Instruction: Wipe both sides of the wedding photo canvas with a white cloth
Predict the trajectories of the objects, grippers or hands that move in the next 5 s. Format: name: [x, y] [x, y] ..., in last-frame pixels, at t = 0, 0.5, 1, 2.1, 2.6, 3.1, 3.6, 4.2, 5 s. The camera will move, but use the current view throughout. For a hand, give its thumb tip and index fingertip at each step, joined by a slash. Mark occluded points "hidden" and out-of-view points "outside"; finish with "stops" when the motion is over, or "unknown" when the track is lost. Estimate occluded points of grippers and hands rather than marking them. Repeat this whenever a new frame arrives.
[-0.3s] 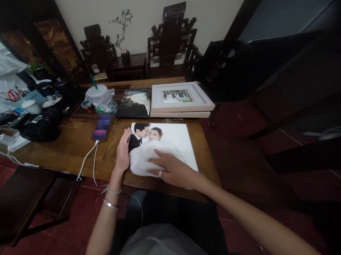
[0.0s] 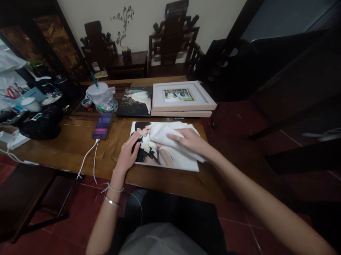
wedding photo canvas: [163, 145] [162, 145] [162, 145] [162, 149] [214, 139] [175, 149] [165, 155] [160, 146] [160, 146]
white cloth: [175, 138] [151, 126] [195, 154] [165, 157] [312, 168] [241, 168] [216, 155] [196, 150] [196, 163]
left hand: [140, 144]/[143, 134] [139, 144]/[143, 137] [139, 144]/[143, 136] [101, 148]/[116, 130] [157, 161]/[155, 151] [138, 149]/[138, 146] [137, 143]/[137, 143] [144, 146]/[135, 139] [144, 150]/[142, 138]
right hand: [168, 135]/[170, 143] [142, 122]/[143, 128] [188, 163]/[189, 170] [156, 179]/[153, 186] [230, 161]/[263, 156] [233, 165]/[236, 153] [232, 183]/[214, 183] [205, 172]/[181, 166] [208, 185]/[182, 179]

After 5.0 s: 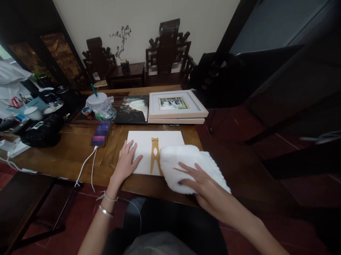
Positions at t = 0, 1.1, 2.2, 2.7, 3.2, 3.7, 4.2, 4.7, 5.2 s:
white cloth: [191, 169] [183, 156] [176, 131] [177, 133] [177, 136] [186, 167] [176, 137] [180, 150] [167, 161]
left hand: [141, 157]/[139, 144] [139, 155]/[139, 144] [138, 155]/[139, 143] [138, 155]/[139, 143] [138, 155]/[139, 143] [136, 152]/[139, 142] stops
right hand: [203, 191]/[178, 185] [195, 175]/[175, 171] [178, 135]/[172, 134] unknown

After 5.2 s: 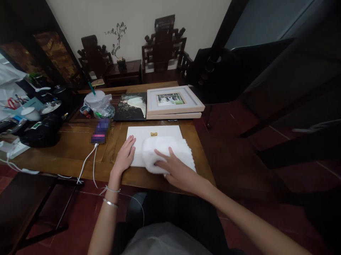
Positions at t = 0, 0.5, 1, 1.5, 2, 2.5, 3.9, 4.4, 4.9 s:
white cloth: [166, 154] [163, 128] [163, 160] [156, 138] [156, 144] [146, 154] [188, 158] [175, 128] [187, 158]
left hand: [135, 147]/[137, 139] [135, 148]/[137, 139] [135, 148]/[137, 139] [134, 148]/[137, 139] [135, 148]/[137, 139] [121, 143]/[126, 133] [135, 149]/[138, 140] stops
right hand: [170, 173]/[151, 166] [158, 136]/[150, 134] [170, 176]/[152, 174] [151, 151]/[143, 145] [159, 154]/[148, 151] [144, 172]/[134, 169] [195, 169]/[181, 160] [172, 130]/[167, 130] [193, 168]/[180, 160]

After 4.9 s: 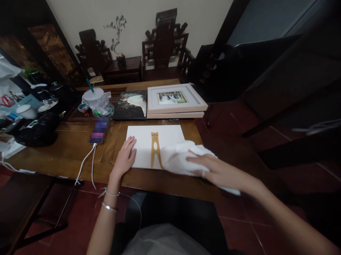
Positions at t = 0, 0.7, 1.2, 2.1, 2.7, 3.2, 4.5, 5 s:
white cloth: [189, 159] [189, 165] [176, 131] [162, 133] [161, 137] [163, 163] [143, 128] [182, 132]
right hand: [196, 170]/[182, 162] [201, 186]/[180, 182] [167, 138]/[161, 136] [161, 148]/[147, 144] [161, 152]/[147, 147] [158, 181]/[146, 177] [140, 137]/[130, 137] [182, 144]/[169, 141]

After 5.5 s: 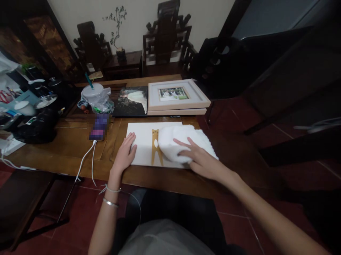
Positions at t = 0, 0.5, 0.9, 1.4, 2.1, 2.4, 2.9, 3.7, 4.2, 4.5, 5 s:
white cloth: [184, 145] [185, 141] [184, 141] [184, 139] [175, 122] [190, 153] [178, 129] [165, 133] [163, 162] [159, 137] [161, 163]
right hand: [194, 162]/[175, 159] [188, 160]/[172, 155] [187, 159]/[176, 157] [186, 150]/[174, 148] [172, 123]/[167, 122] [194, 169]/[180, 166] [172, 134]/[165, 133] [165, 141]/[158, 141] [171, 181]/[155, 181] [163, 148]/[155, 148] [165, 184]/[150, 180]

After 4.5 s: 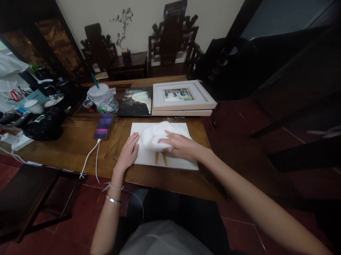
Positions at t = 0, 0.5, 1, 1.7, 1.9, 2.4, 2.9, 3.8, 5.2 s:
white cloth: [163, 137] [164, 162] [162, 129] [163, 134] [155, 126] [175, 125] [189, 145] [195, 161] [188, 136]
right hand: [167, 148]/[158, 148] [168, 184]/[153, 179] [155, 141]/[149, 137] [161, 146]/[155, 145] [145, 133]/[140, 133] [167, 127]/[163, 128] [191, 157]/[184, 156] [197, 174]/[188, 174] [181, 147]/[174, 147]

